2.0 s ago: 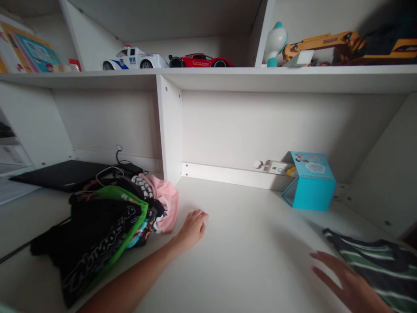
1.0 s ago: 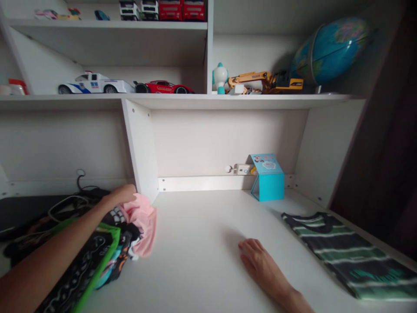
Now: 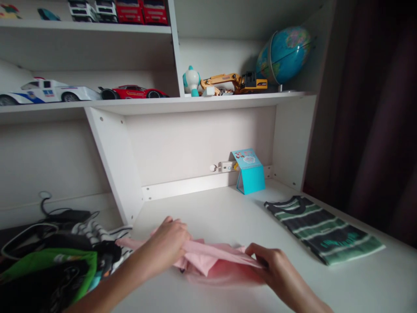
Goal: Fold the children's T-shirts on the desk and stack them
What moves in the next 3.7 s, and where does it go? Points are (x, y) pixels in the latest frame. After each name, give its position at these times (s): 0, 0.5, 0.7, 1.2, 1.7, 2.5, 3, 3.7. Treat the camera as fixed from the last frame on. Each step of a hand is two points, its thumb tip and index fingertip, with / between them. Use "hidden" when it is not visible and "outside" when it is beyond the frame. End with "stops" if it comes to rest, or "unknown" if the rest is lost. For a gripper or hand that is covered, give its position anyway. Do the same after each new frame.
pink T-shirt with black lettering: (212, 263) (197, 248) (203, 216) (213, 157) (226, 254) (226, 254) (209, 234) (201, 243)
left hand: (184, 247)/(185, 255) (154, 223)/(142, 231) unknown
right hand: (249, 262)/(247, 265) (286, 218)/(281, 211) unknown

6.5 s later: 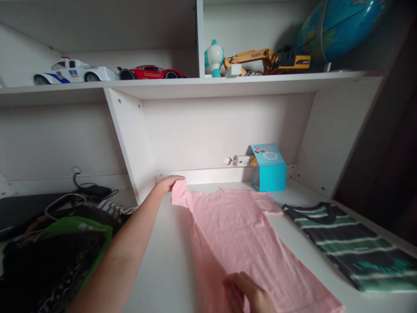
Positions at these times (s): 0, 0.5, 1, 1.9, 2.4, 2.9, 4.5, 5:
pink T-shirt with black lettering: (241, 243) (245, 246) (240, 242) (234, 243) (232, 249) (231, 254) (242, 276) (227, 237)
left hand: (182, 182)/(181, 183) (207, 185)/(209, 186) (223, 211)/(221, 199) unknown

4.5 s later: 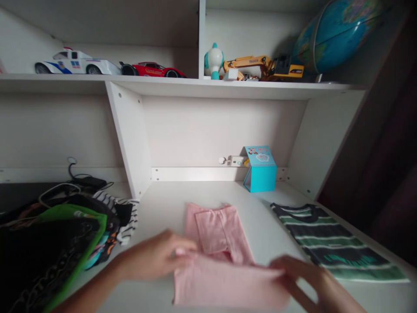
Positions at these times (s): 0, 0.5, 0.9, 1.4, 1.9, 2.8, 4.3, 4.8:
pink T-shirt with black lettering: (222, 256) (214, 227) (213, 230) (218, 195) (223, 231) (241, 239) (319, 240) (319, 240)
left hand: (188, 258)/(188, 265) (194, 206)/(192, 206) (194, 207)/(197, 206) (196, 185)/(202, 183) (233, 289)/(241, 271) (211, 230)/(212, 216) (167, 210)/(173, 203) unknown
right hand: (272, 253)/(261, 248) (231, 205)/(233, 206) (230, 207)/(233, 208) (245, 218)/(243, 210) (247, 227)/(243, 228) (261, 230)/(255, 221) unknown

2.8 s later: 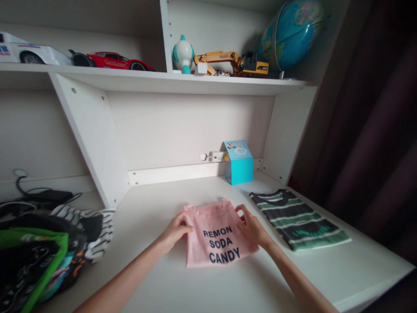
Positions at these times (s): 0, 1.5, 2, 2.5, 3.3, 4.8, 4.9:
pink T-shirt with black lettering: (218, 235) (283, 221) stops
white T-shirt with black stripes: (91, 226) (91, 226) (96, 228) (100, 229) (179, 248) (188, 246) (189, 246)
left hand: (192, 230)/(194, 215) (142, 217)/(150, 208) unknown

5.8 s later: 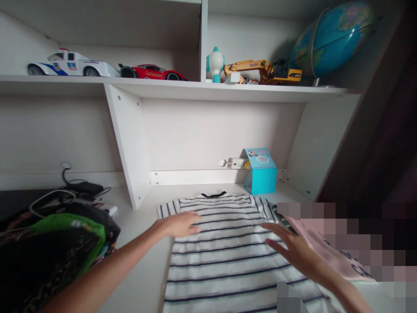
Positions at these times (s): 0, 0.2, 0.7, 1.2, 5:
white T-shirt with black stripes: (228, 256) (228, 256) (228, 256) (228, 256) (229, 236)
right hand: (270, 247)/(262, 233) (243, 254)/(240, 233) (233, 207)/(236, 199) (232, 207)/(236, 197) (253, 197)/(257, 196)

